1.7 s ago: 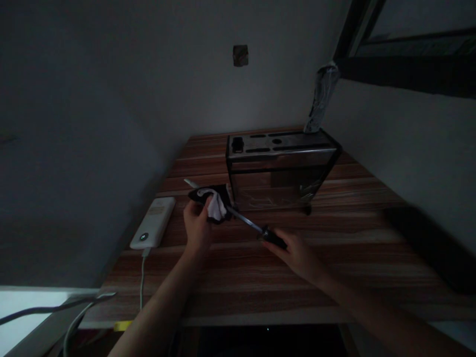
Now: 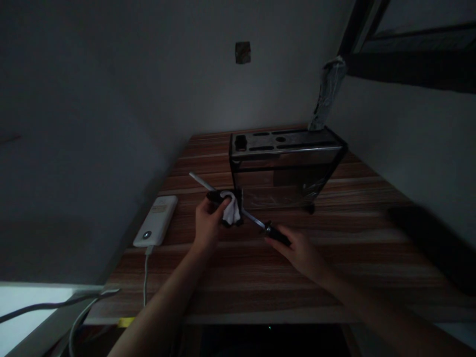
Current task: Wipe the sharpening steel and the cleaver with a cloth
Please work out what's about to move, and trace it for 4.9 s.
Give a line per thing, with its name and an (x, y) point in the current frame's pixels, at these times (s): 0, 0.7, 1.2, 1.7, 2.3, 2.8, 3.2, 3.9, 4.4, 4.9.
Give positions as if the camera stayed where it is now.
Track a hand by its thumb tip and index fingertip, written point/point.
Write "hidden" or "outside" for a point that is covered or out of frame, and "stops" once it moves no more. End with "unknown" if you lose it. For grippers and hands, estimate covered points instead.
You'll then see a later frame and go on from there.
sharpening steel with black handle: (246, 215) (242, 218) (254, 220) (238, 210) (248, 215) (239, 217) (231, 220) (241, 216) (241, 193) (245, 198)
black and white cloth: (228, 206) (197, 194) (238, 212) (260, 231) (229, 207) (189, 189) (177, 178) (202, 176) (208, 186) (226, 196)
left hand: (229, 199)/(226, 198) (196, 188)/(196, 193) (238, 206)/(235, 206) (264, 229)/(258, 221) (228, 200)/(227, 200) (187, 185)/(187, 188) (170, 176)/(178, 171) (197, 170)/(204, 170) (203, 173)/(207, 175) unknown
right hand: (267, 239)/(265, 238) (266, 242)/(265, 243) (266, 239)/(266, 241) (270, 241)/(263, 233) (266, 239)/(266, 242) (265, 241)/(266, 244) (265, 244)/(264, 245) (267, 241)/(264, 235) (266, 225)/(262, 220) (271, 231)/(265, 226)

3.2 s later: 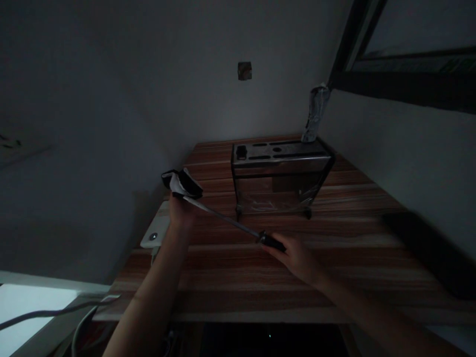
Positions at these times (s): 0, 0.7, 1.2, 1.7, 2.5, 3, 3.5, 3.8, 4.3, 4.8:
sharpening steel with black handle: (232, 223) (241, 220) (242, 198) (245, 202) (247, 199) (259, 190) (248, 195) (245, 196) (270, 205) (252, 197)
black and white cloth: (183, 183) (206, 182) (211, 191) (227, 200) (263, 219) (268, 217) (268, 221) (267, 221) (257, 185) (219, 154)
left hand: (176, 182)/(184, 177) (202, 177)/(207, 177) (207, 179)/(210, 181) unknown
right hand: (264, 246)/(262, 248) (265, 243)/(263, 238) (264, 227)/(261, 224) (268, 234)/(263, 229) (273, 227)/(266, 230) (280, 219)/(276, 230) (274, 227)/(268, 226) (272, 228)/(265, 227) (273, 224)/(269, 218) (268, 228)/(266, 227)

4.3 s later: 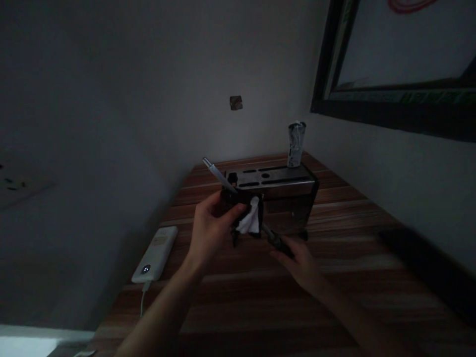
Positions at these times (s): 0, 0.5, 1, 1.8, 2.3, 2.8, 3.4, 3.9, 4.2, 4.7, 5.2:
sharpening steel with black handle: (265, 229) (246, 221) (245, 186) (265, 206) (255, 225) (246, 221) (243, 193) (267, 209) (268, 208) (242, 189) (249, 223)
black and white cloth: (246, 213) (210, 185) (256, 212) (278, 236) (229, 205) (205, 192) (257, 222) (280, 239) (280, 239) (252, 218) (208, 191)
left hand: (246, 204)/(242, 197) (210, 177)/(208, 174) (259, 205)/(252, 198) (277, 233)/(274, 221) (233, 198)/(229, 189) (204, 183)/(203, 178) (258, 215)/(258, 207) (282, 238)/(279, 227) (280, 237)/(276, 228) (254, 211)/(252, 201) (210, 185)/(208, 179)
right hand: (268, 250)/(264, 243) (263, 255)/(262, 253) (268, 255)/(268, 260) (276, 253)/(272, 254) (265, 256)/(263, 255) (265, 256)/(264, 253) (269, 252)/(266, 251) (276, 250)/(276, 258) (275, 251)/(277, 259) (268, 251)/(269, 254) (265, 258)/(264, 254)

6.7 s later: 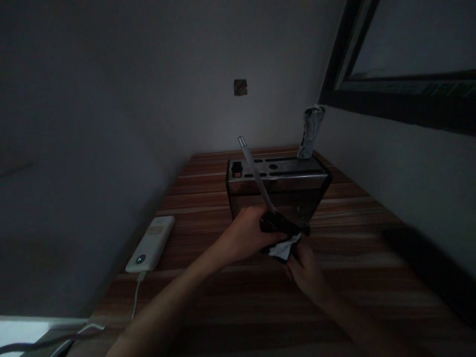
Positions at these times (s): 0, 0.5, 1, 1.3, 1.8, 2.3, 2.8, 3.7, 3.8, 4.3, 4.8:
sharpening steel with black handle: (268, 202) (264, 202) (264, 223) (254, 219) (251, 217) (265, 228) (271, 203) (246, 191) (268, 236) (249, 217) (251, 219)
black and white cloth: (283, 237) (279, 234) (243, 203) (220, 186) (210, 180) (244, 202) (283, 236) (260, 221) (250, 214) (211, 182) (218, 184)
left hand: (285, 236)/(283, 228) (281, 232)/(277, 222) (248, 198)/(243, 187) (224, 180)/(218, 173) (212, 171)/(210, 168) (248, 196)/(242, 190) (284, 236)/(280, 228) (264, 217)/(262, 206) (255, 209)/(252, 198) (212, 172)/(209, 168) (219, 176)/(217, 172)
right hand: (277, 246)/(278, 258) (276, 245)/(273, 248) (270, 252)/(269, 251) (268, 254)/(267, 253) (268, 255)/(266, 253) (269, 254)/(270, 259) (276, 248)/(279, 259) (268, 252)/(266, 251) (267, 254)/(265, 252) (265, 255)/(264, 255) (265, 256)/(265, 257)

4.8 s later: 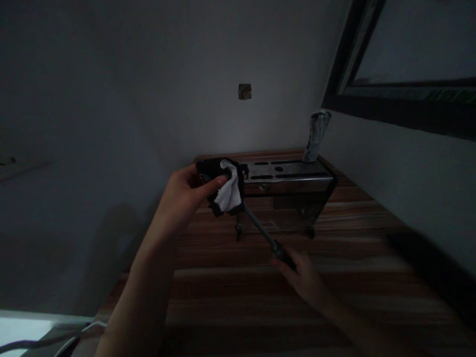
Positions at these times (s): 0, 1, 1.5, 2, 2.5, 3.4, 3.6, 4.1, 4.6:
sharpening steel with black handle: (256, 221) (268, 212) (274, 207) (255, 190) (255, 219) (262, 226) (272, 236) (270, 207) (273, 207)
black and white cloth: (226, 185) (284, 243) (287, 240) (268, 219) (223, 183) (242, 197) (256, 210) (286, 246) (288, 244)
left hand: (228, 178)/(225, 174) (286, 240)/(286, 237) (289, 240)/(288, 233) (270, 212)/(266, 206) (225, 174)/(221, 170) (245, 190)/(241, 186) (261, 205)/(258, 198) (288, 244)/(287, 236) (291, 246)/(288, 235)

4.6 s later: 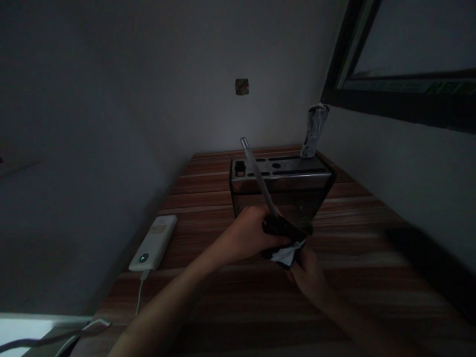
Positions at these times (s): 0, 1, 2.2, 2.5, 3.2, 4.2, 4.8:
sharpening steel with black handle: (271, 204) (259, 218) (272, 184) (285, 197) (268, 187) (254, 219) (264, 193)
black and white cloth: (286, 241) (234, 186) (284, 217) (292, 232) (279, 218) (222, 181) (274, 227)
left hand: (289, 243)/(286, 232) (237, 178)/(231, 173) (289, 218)/(288, 203) (295, 234)/(292, 224) (281, 214)/(278, 204) (228, 173)/(224, 170) (279, 222)/(277, 218)
right hand: (278, 249)/(278, 261) (271, 256)/(272, 261) (279, 248)/(282, 260) (283, 244)/(291, 264) (278, 246)/(278, 251) (271, 254)/(270, 260) (279, 247)/(277, 258)

